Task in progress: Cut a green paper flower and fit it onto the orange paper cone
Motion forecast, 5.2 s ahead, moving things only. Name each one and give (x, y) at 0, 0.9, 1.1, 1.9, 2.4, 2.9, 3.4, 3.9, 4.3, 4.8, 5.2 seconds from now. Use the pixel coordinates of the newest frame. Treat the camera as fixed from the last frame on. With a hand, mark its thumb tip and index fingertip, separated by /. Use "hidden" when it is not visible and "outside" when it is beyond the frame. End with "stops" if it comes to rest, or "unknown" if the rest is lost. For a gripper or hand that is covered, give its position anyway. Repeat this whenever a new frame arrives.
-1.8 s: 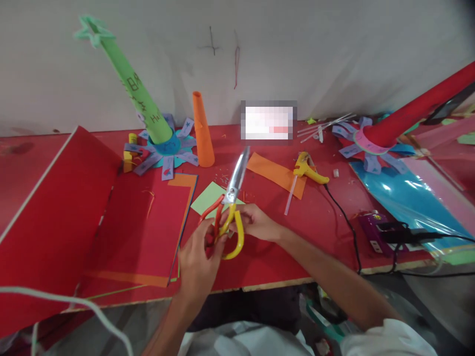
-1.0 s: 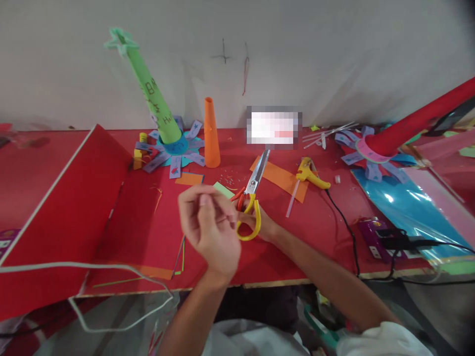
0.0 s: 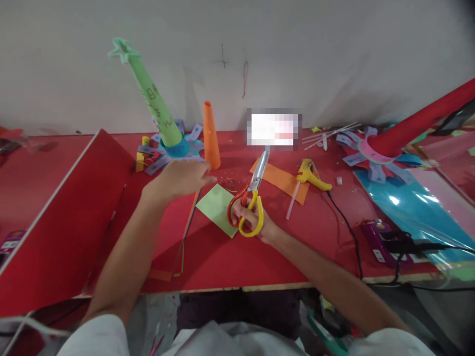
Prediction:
scissors with yellow and red handles: (254, 188) (269, 182) (263, 181) (293, 174) (283, 176) (284, 175) (283, 179) (269, 182) (257, 188) stops
light green folded paper: (219, 209) (225, 196) (228, 197) (249, 180) (247, 160) (247, 159) (241, 168) (205, 129) (198, 124) (204, 130) (207, 134)
left hand: (214, 178)/(203, 179) (227, 174)/(222, 182) (233, 178)/(231, 187) (233, 180)/(225, 184) (233, 162)/(226, 169) (239, 161)/(225, 169) (240, 197)/(247, 184) (238, 158)/(231, 142) (235, 155)/(229, 140) (244, 160)/(235, 142) (246, 161)/(239, 150)
right hand: (235, 207)/(239, 213) (245, 193)/(250, 198) (242, 196)/(249, 195) (257, 186)/(267, 193) (256, 186)/(266, 197) (257, 186)/(267, 197) (252, 191)/(258, 194) (257, 196)/(252, 204) (256, 202)/(240, 205) (254, 205)/(245, 205) (253, 204)/(245, 205)

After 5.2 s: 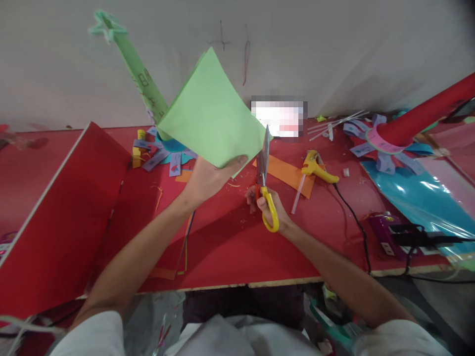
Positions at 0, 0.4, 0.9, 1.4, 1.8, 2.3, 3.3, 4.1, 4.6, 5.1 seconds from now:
light green folded paper: (212, 116) (214, 120) (213, 119) (214, 120) (214, 120) (213, 117) (214, 106) (218, 100) (227, 106) (234, 101)
left hand: (252, 154)/(242, 142) (253, 155)/(240, 145) (252, 156)/(242, 140) (251, 156)/(239, 146) (250, 157)/(238, 152) (252, 155)/(240, 139) (243, 150)/(233, 149) (237, 143)/(225, 155) (245, 153)/(226, 169) (238, 145)/(229, 153)
right hand: (259, 200)/(249, 200) (258, 198)/(249, 200) (258, 199)/(251, 200) (257, 198)/(254, 202) (257, 198)/(255, 202) (259, 198)/(257, 202) (260, 195)/(260, 204) (259, 196)/(259, 205) (262, 197)/(253, 202) (261, 197)/(258, 204)

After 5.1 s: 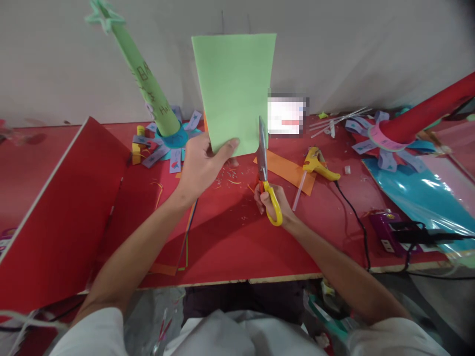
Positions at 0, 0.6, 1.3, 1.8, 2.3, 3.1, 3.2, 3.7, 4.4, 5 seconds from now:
light green folded paper: (235, 95) (243, 99) (246, 105) (248, 100) (248, 106) (254, 110) (254, 110) (256, 116) (254, 117) (255, 124)
left hand: (239, 140)/(230, 149) (240, 142)/(230, 156) (247, 145)/(232, 159) (238, 139)/(227, 149) (241, 142)/(227, 155) (240, 142)/(224, 157) (240, 140)/(223, 156) (243, 144)/(225, 159) (239, 138)/(218, 157) (238, 138)/(216, 157)
right hand: (262, 194)/(258, 201) (264, 194)/(257, 200) (264, 191)/(254, 198) (263, 191)/(257, 199) (265, 190)/(259, 199) (266, 190)/(260, 196) (265, 190)/(261, 197) (266, 190)/(254, 190) (265, 189)/(256, 192) (266, 188)/(261, 194)

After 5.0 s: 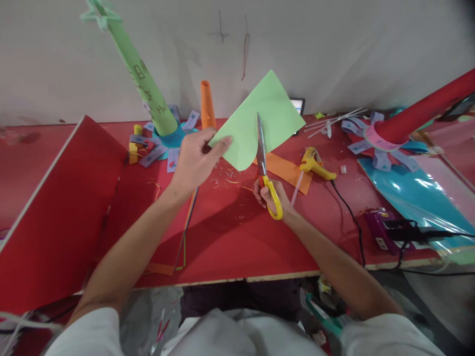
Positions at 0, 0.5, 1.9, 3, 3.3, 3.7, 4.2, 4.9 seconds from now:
light green folded paper: (252, 124) (252, 130) (245, 147) (240, 149) (237, 148) (237, 152) (233, 155) (224, 152)
light green paper offcut: hidden hidden hidden hidden hidden hidden (277, 150) (251, 164)
left hand: (235, 137)/(213, 156) (238, 141)/(215, 160) (238, 140)/(224, 150) (233, 135)/(221, 147) (232, 135)/(221, 145) (232, 138)/(220, 147) (230, 140)/(219, 147) (223, 138)/(213, 145)
right hand: (263, 187)/(259, 193) (261, 188)/(256, 193) (264, 189)/(255, 191) (262, 190)/(261, 193) (262, 190)/(253, 191) (262, 192)/(261, 195) (262, 192)/(256, 194) (253, 190)/(259, 198)

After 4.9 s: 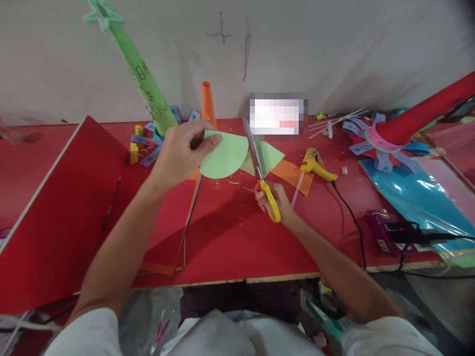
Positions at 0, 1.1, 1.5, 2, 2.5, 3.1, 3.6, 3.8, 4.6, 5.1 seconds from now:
light green folded paper: (224, 153) (228, 137) (234, 143) (234, 145) (236, 151) (232, 143) (231, 138) (231, 135) (229, 123) (228, 119)
left hand: (223, 138)/(213, 146) (248, 154)/(242, 158) (255, 159)/(248, 166) (257, 160)/(250, 167) (261, 162)/(252, 181) (254, 156)/(246, 175) (250, 151)/(242, 175) (250, 150)/(240, 174) (241, 142)/(232, 160) (236, 136)/(227, 153)
right hand: (253, 191)/(259, 198) (264, 191)/(245, 194) (263, 192)/(250, 195) (260, 192)/(249, 195) (258, 193)/(252, 197) (261, 190)/(258, 197) stops

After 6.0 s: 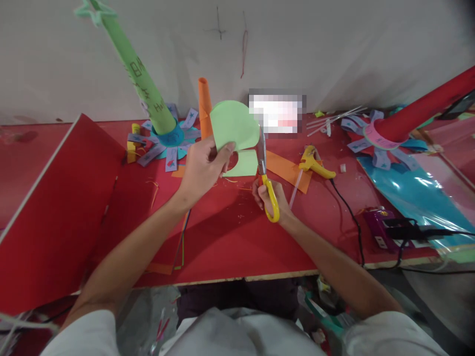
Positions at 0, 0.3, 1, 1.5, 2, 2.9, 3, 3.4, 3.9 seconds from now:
left hand: (236, 143)/(223, 165) (234, 139)/(221, 159) (230, 134)/(218, 153) (232, 139)/(216, 159) (229, 133)/(213, 155) (227, 132)/(209, 151) (228, 131)/(210, 153) (232, 137)/(218, 145) (239, 147)/(229, 144)

